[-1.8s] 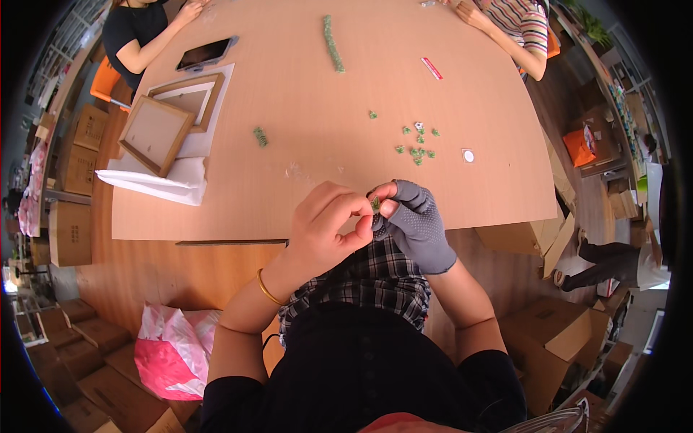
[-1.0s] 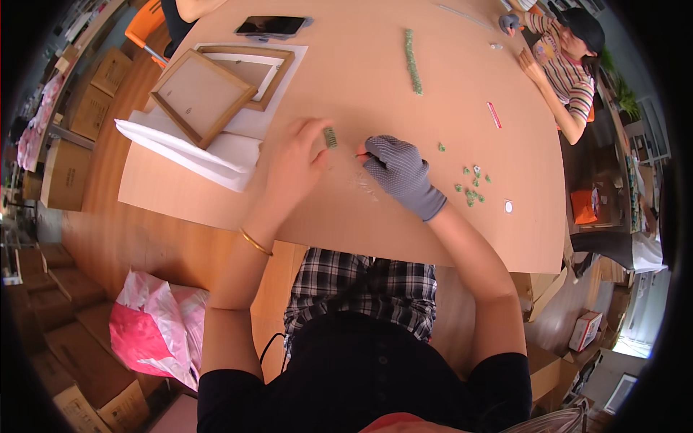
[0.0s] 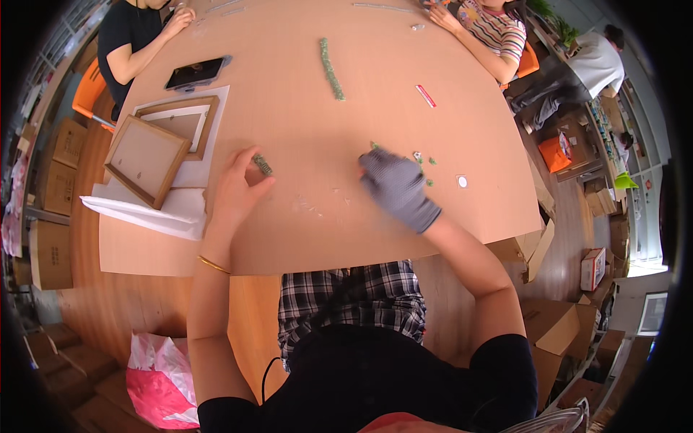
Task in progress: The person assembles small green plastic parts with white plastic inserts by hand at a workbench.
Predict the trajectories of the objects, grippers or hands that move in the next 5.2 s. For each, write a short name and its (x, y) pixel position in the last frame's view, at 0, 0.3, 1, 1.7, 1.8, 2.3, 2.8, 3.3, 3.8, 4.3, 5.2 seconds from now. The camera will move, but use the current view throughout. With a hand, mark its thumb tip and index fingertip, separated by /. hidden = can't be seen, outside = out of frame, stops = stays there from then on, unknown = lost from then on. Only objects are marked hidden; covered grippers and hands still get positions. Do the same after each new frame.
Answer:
small green plastic part: (374, 145) (370, 147) (384, 211) (381, 210) (380, 210) (377, 209) (320, 189) (274, 173) hidden hidden hidden
small green plastic part with white insert: (417, 155) (417, 155) (417, 155) (417, 155) (417, 155) (417, 155) (417, 155) (417, 155) hidden hidden (394, 207)
left hand: (265, 179)/(258, 149) (277, 184)/(273, 154) (372, 216)/(373, 208) (370, 231)/(372, 233) (366, 230)/(368, 232) (346, 224)/(341, 222) (289, 201)/(288, 185) (276, 183)/(262, 151) (269, 175)/(252, 140) (316, 188)/(313, 162) (391, 211)/(393, 196)
right hand: (364, 175)/(364, 167) (375, 151)/(374, 148) (382, 212)/(377, 207) (383, 228)/(373, 227) (382, 229)/(372, 226) (387, 205)/(377, 199) (314, 176)/(315, 171) (281, 180)/(283, 169) (414, 147)/(419, 142) (409, 150)/(411, 150) (400, 210)/(396, 202)

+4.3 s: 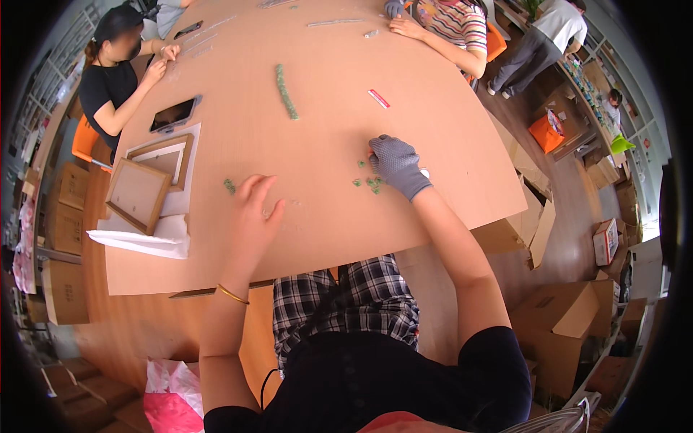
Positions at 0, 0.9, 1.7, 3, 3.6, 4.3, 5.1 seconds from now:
small green plastic part with white insert: hidden (344, 208) (341, 240) (322, 201) (246, 198) hidden hidden
small green plastic part: (361, 163) (361, 163) (361, 163) (361, 163) (361, 163) (353, 181) (340, 208)
left hand: (280, 203)/(273, 179) (340, 212)/(339, 197) (330, 242)/(327, 236) (297, 226)/(294, 226) (244, 208)/(229, 176) (244, 200)/(225, 173) (336, 215)/(335, 203)
right hand: (372, 153)/(375, 153) (350, 210)/(345, 203) (348, 244)/(342, 228) (327, 200)/(318, 195) (254, 199)/(249, 194) (370, 165)/(373, 157) (352, 211)/(347, 205)

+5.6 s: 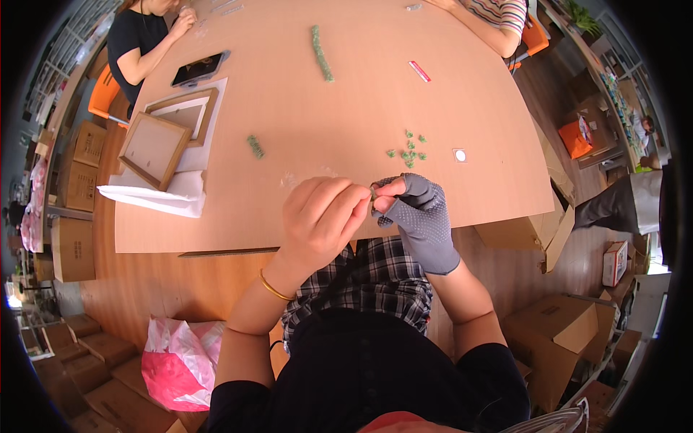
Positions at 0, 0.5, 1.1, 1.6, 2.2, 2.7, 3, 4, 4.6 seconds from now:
small green plastic part: (374, 194) (358, 192) (297, 170) (266, 159) hidden hidden hidden hidden hidden
small green plastic part: (408, 133) (408, 133) (408, 133) (408, 133) (398, 141) (389, 147) (374, 178) (315, 155) (273, 156)
left hand: (357, 195)/(358, 191) (345, 207)/(345, 204) (288, 188)/(287, 182) (264, 171)/(252, 136) (260, 169)/(252, 141) (337, 180)/(338, 167) (367, 183)/(366, 174) (313, 197)/(310, 198) (301, 207)/(299, 203)
right hand: (379, 203)/(381, 194) (374, 194)/(371, 186) (331, 144)/(330, 145) (280, 157)/(276, 152) (390, 136)/(392, 130) (394, 152)/(395, 144) (381, 186)/(377, 176) (325, 151)/(324, 151) (281, 152)/(281, 148)

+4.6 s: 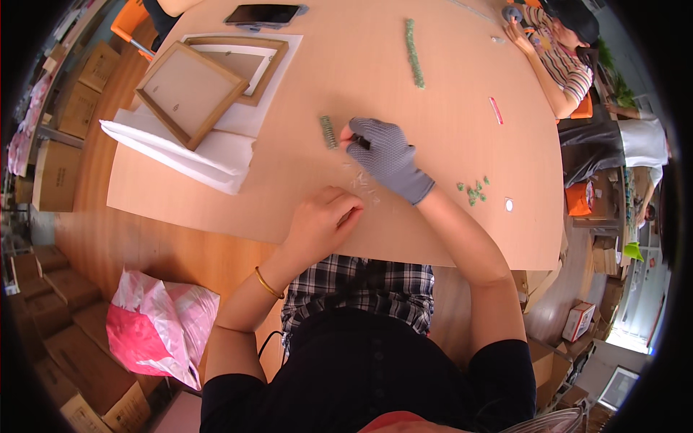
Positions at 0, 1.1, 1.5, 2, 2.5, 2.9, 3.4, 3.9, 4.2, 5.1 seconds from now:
small green plastic part: (486, 180) (459, 219) (456, 228) (450, 233) (436, 207) (367, 156) hidden hidden hidden hidden
small green plastic part: (478, 185) (478, 185) (478, 185) (478, 185) (478, 185) (478, 185) (478, 185) (475, 185) (471, 192) (458, 214)
left hand: (357, 211)/(357, 207) (442, 223)/(452, 218) (436, 232)/(444, 231) (429, 227)/(439, 228) (404, 214)/(403, 205) (367, 203)/(368, 199) (373, 211)/(375, 204) (363, 205)/(364, 202) (371, 195)/(374, 191) (439, 216)/(441, 206)
right hand: (347, 143)/(349, 138) (456, 215)/(449, 208) (454, 226)/(446, 218) (442, 236)/(439, 218) (432, 212)/(431, 198) (376, 155)/(373, 147) (353, 149)/(352, 141) (474, 186)/(476, 181) (479, 181)/(481, 174) (451, 212)/(456, 206)

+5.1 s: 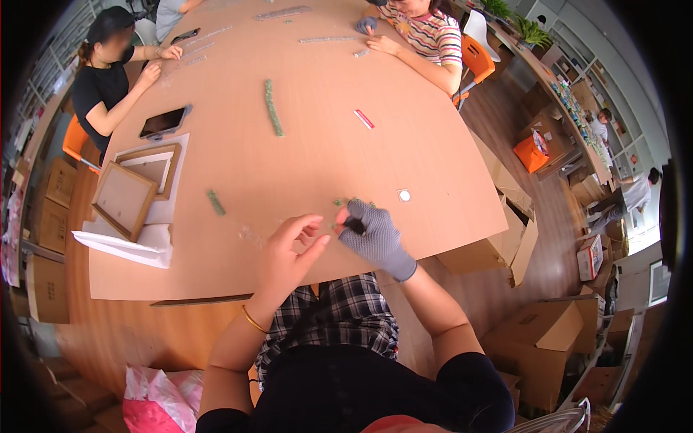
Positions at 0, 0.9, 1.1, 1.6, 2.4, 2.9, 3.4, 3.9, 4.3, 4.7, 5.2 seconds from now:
small green plastic part: (336, 227) (320, 249) (331, 238) (322, 248) (321, 227) (235, 209) hidden hidden hidden hidden hidden
small green plastic part: (355, 201) (355, 201) (355, 201) (355, 201) (355, 201) (355, 201) (359, 201) (362, 201) (345, 203) (332, 230) (322, 242)
left hand: (323, 237)/(321, 227) (309, 242)/(309, 238) (313, 237)/(311, 229) (316, 250)/(318, 243) (296, 264)/(295, 262) (270, 252)/(268, 248) (273, 252)/(275, 244) (267, 248)/(264, 245) (294, 236)/(290, 231) (326, 236)/(325, 231) (309, 239)/(309, 241)
right hand: (339, 228)/(341, 221) (328, 248)/(320, 240) (340, 243)/(333, 234) (333, 250)/(325, 241) (332, 228)/(325, 224) (248, 207)/(245, 202) (257, 193)/(254, 184) (367, 202)/(366, 193) (351, 211)/(352, 205) (341, 238)/(340, 232) (325, 248)/(320, 232)

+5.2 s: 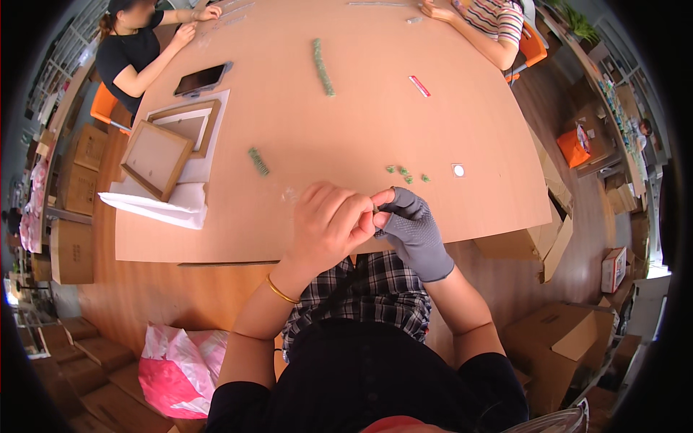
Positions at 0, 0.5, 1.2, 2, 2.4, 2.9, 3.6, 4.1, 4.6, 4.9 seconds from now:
small green plastic part: (376, 210) (326, 172) hidden hidden hidden hidden hidden hidden hidden hidden
small green plastic part: (390, 169) hidden hidden hidden (355, 201) (357, 210) hidden hidden (273, 178) hidden
left hand: (361, 206)/(363, 208) (320, 217)/(319, 214) (317, 219)/(319, 213) (329, 198)/(328, 193) (345, 203)/(342, 195) (349, 213)/(348, 207) (340, 221)/(337, 224) (324, 231)/(320, 231) (323, 224)/(319, 219) (319, 223)/(316, 216)
right hand: (378, 217)/(373, 198) (335, 171)/(331, 166) (344, 138)/(341, 131) (371, 191)/(375, 185) (358, 204)/(353, 197) (361, 214)/(359, 209) (354, 216)/(343, 215) (322, 177)/(323, 178) (289, 183)/(284, 175) (345, 137)/(342, 128)

